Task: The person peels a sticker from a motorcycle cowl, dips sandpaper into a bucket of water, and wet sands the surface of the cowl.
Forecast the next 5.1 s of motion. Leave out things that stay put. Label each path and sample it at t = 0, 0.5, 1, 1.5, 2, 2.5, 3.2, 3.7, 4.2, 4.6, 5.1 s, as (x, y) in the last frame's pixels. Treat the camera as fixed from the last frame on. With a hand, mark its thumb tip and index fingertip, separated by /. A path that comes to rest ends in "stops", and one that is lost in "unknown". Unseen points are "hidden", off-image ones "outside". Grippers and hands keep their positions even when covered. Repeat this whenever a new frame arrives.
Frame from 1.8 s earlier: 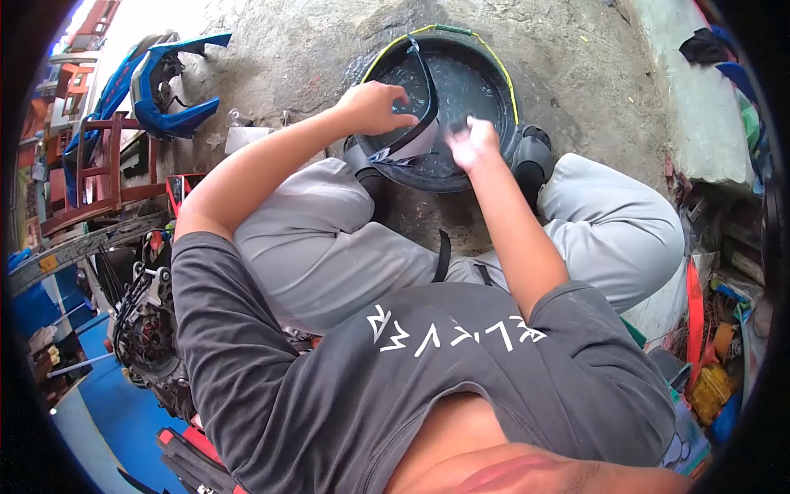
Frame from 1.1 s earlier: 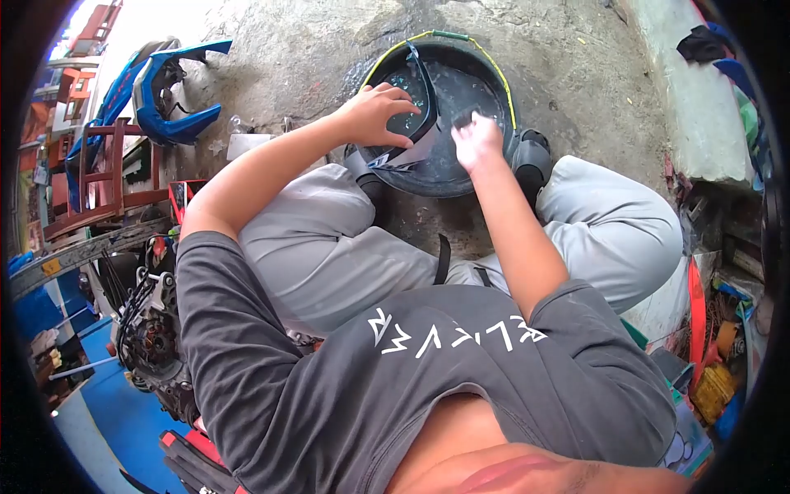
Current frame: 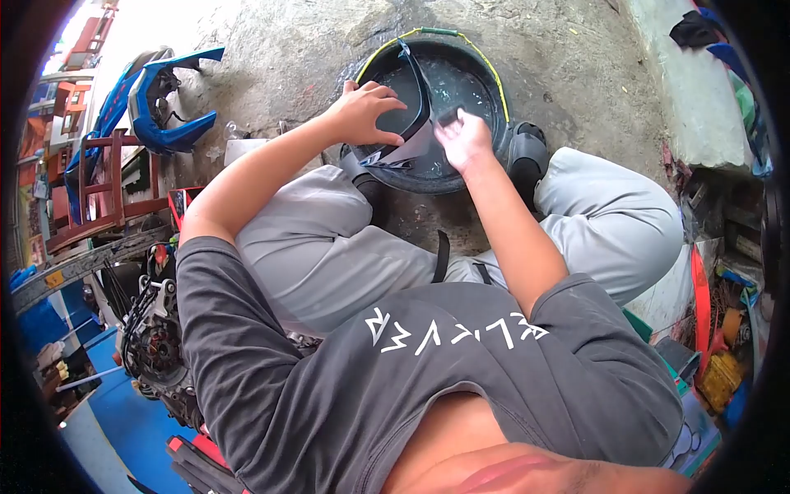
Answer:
white and blue motorcycle cowl: (416, 133) (415, 133) (418, 132) (419, 131) (417, 132) (420, 131) (425, 108) (429, 82) (413, 73) (410, 68) (418, 75)
small dark sandpaper piece: (447, 116) (446, 112) (454, 107) (460, 103) (451, 111) (459, 116) (473, 102) (484, 93) (480, 90) (485, 81) (411, 12)
left hand: (396, 144)/(403, 108) (396, 144)/(400, 109) (396, 144)/(399, 108) (398, 142)/(406, 118) (402, 141)/(410, 116) (404, 143)/(398, 131) (404, 108)/(395, 103) (388, 75)/(378, 74) (363, 73)/(356, 76) (370, 74)/(349, 80) (390, 99)/(373, 60)
right hand: (459, 110)/(451, 107) (458, 108)/(451, 105) (462, 132)/(459, 125) (463, 99)/(455, 95) (454, 95)/(452, 94) (461, 100)/(456, 98) (474, 88)/(474, 84) (492, 83)/(487, 79) (489, 82)/(486, 76) (492, 72)/(490, 66) (409, 14)/(409, 10)

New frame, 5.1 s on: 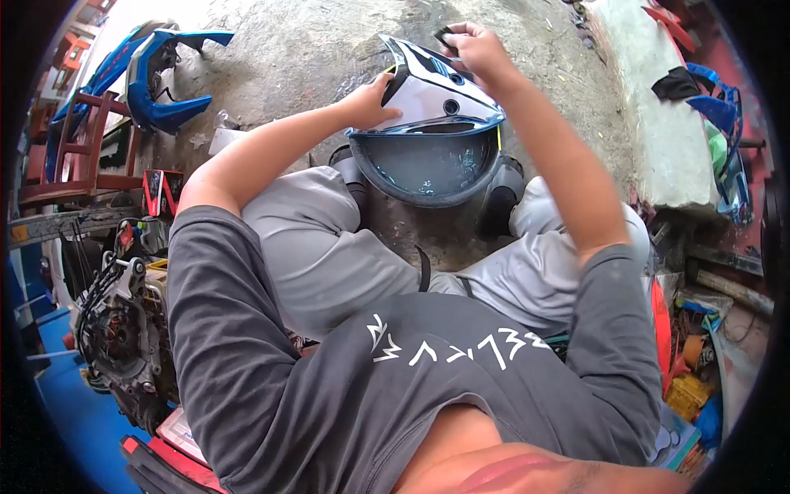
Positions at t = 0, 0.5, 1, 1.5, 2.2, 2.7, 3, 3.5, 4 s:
small dark sandpaper piece: (444, 37) (469, 79) (428, 77) (433, 81) (441, 86) (440, 83) (445, 85) (458, 91) (473, 98)
left hand: (400, 113)/(390, 73) (412, 58)/(412, 33) (404, 67)/(416, 57) (408, 69)/(417, 58) (412, 71)/(417, 58) (423, 93)/(418, 53) stops
right hand: (444, 39)/(442, 35) (468, 80)/(463, 76) (428, 79)/(429, 73) (431, 83)/(440, 76) (440, 86)/(453, 53) (441, 83)/(450, 54) (444, 84)/(455, 57) (454, 87)/(467, 56) (470, 93)/(481, 67)

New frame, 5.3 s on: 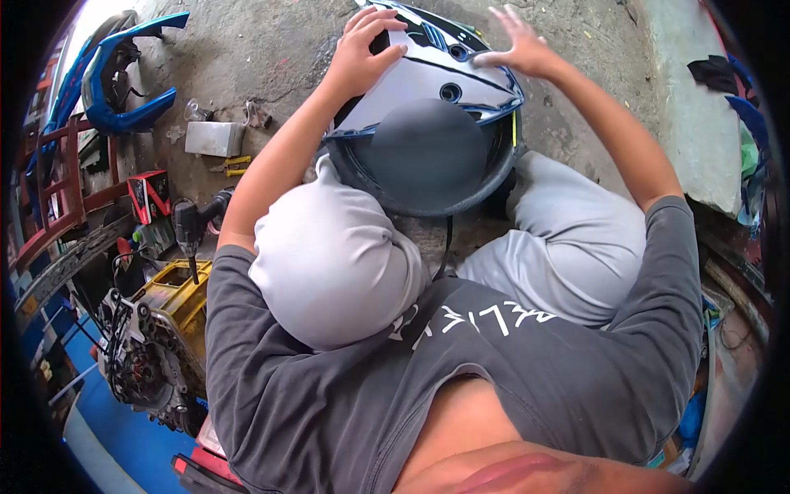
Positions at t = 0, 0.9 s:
small dark sandpaper piece: (476, 59) (458, 86)
right hand: (470, 64)/(487, 7) (463, 91)/(471, 22)

